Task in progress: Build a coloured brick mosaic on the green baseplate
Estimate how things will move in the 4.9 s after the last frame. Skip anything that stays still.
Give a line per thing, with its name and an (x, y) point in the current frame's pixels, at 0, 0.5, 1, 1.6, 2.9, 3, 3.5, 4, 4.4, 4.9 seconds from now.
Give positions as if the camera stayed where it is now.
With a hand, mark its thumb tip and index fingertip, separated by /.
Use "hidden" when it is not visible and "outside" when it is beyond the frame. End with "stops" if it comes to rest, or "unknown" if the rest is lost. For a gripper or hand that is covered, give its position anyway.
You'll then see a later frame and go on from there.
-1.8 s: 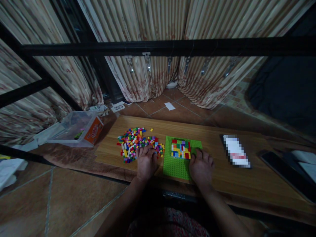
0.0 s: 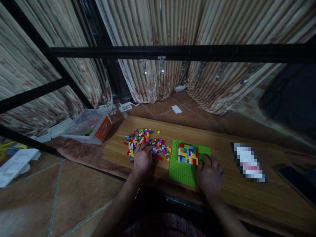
small green brick: hidden hidden hidden (155, 153) (162, 186) (163, 188) (166, 197) (168, 190) hidden hidden
small yellow brick: hidden hidden hidden hidden (169, 191) (169, 195) (169, 196) (169, 198) (162, 192) hidden
left hand: (150, 151)/(153, 148) (147, 150)/(149, 146) (151, 147)/(150, 144) (155, 154)/(156, 148) (165, 191)/(164, 185) (166, 193)/(166, 187) (168, 199)/(171, 196) (164, 194)/(168, 189) (160, 189)/(168, 188) (146, 164)/(147, 154)
right hand: (202, 163)/(205, 157) (202, 162)/(205, 157) (202, 163)/(205, 157) (202, 163)/(205, 157) (171, 191)/(168, 184) (171, 190)/(168, 188) (169, 191)/(170, 200) (172, 185)/(167, 188) (162, 180)/(161, 183) (150, 156)/(150, 156)

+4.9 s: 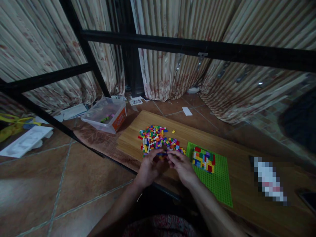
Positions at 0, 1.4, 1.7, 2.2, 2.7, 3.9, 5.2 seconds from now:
left hand: (162, 161)/(164, 151) (146, 152)/(146, 143) (145, 152)/(145, 143) (146, 154)/(147, 147) (147, 151)/(146, 144) (163, 151)/(163, 151) (165, 154)/(166, 151)
right hand: (168, 154)/(166, 153) (156, 138)/(155, 138) (161, 141)/(159, 140) (167, 146)/(163, 145) (164, 146)/(161, 143) (163, 154)/(161, 154) (171, 154)/(169, 153)

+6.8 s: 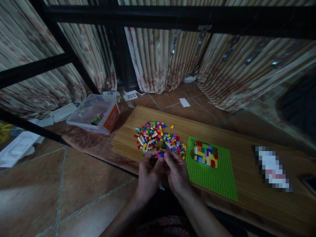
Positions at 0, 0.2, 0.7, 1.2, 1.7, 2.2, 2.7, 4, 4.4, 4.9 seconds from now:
pink and purple brick piece: (160, 155) (161, 154) (163, 155) (163, 156) (163, 150) (163, 147) hidden hidden hidden hidden
left hand: (165, 158)/(162, 154) (165, 157)/(163, 154) (165, 159)/(164, 151) (165, 160)/(169, 152) (166, 153)/(166, 146) (158, 143)/(163, 143) (159, 140)/(160, 141) (144, 131)/(146, 123) (143, 128)/(145, 127) (162, 146)/(162, 145)
right hand: (166, 154)/(164, 156) (169, 152)/(168, 156) (170, 152)/(169, 151) (171, 150)/(166, 153) (169, 150)/(165, 146) (169, 143)/(164, 142) (168, 141)/(164, 140) (163, 140)/(160, 136) (166, 138)/(163, 137) (162, 141)/(160, 140)

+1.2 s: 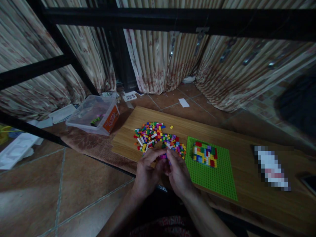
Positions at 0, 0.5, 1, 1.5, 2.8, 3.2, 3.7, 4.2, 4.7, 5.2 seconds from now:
pink and purple brick piece: (163, 157) (163, 150) (163, 147) hidden hidden hidden hidden hidden hidden hidden
left hand: (164, 160)/(168, 153) (166, 154)/(165, 146) (157, 144)/(162, 144) (159, 141)/(160, 142) (143, 131)/(146, 124) (142, 129)/(144, 128) (161, 147)/(161, 146) (164, 149)/(164, 147) (163, 151)/(164, 144) (163, 151)/(165, 145)
right hand: (170, 150)/(165, 153) (169, 150)/(165, 147) (168, 144)/(164, 142) (167, 141)/(164, 140) (163, 141)/(159, 136) (166, 139)/(163, 138) (161, 141)/(159, 141) (168, 144)/(167, 146) (166, 142)/(164, 148) (166, 144)/(166, 150)

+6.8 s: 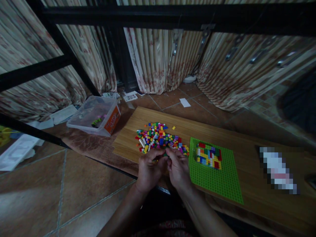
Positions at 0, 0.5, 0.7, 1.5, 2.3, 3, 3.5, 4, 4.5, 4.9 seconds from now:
light blue brick: hidden hidden hidden hidden hidden hidden hidden (165, 151) (174, 160) (175, 161)
small yellow brick: hidden hidden hidden hidden hidden hidden hidden (168, 152) (177, 162) (180, 162)
left hand: (166, 158)/(167, 155) (164, 157)/(165, 152) (164, 157)/(166, 151) (157, 148)/(159, 144) (149, 149)/(153, 143) (152, 160)/(155, 153) (159, 159)/(160, 155) (164, 159)/(162, 154) (177, 165)/(175, 166) (178, 165)/(175, 165)

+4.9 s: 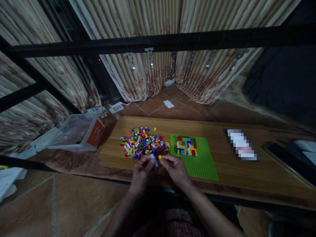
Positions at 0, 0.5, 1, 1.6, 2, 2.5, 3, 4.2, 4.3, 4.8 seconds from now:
light blue brick: (153, 157) (142, 160) (145, 153) (146, 152) (145, 152) (146, 152) hidden hidden hidden hidden
left hand: (156, 160)/(155, 161) (144, 163)/(144, 161) (144, 159)/(143, 152) (144, 159)/(142, 152) (144, 158)/(142, 152) (144, 158)/(142, 153) (149, 160)/(147, 154) (148, 162)/(151, 157) stops
right hand: (160, 159)/(158, 160) (156, 160)/(154, 160) (154, 148)/(151, 147) (149, 147)/(147, 146) (178, 155)/(174, 154) (191, 154)/(188, 152) (159, 153)/(157, 155) (143, 146)/(140, 143) (141, 144)/(139, 141) (149, 143)/(148, 145)

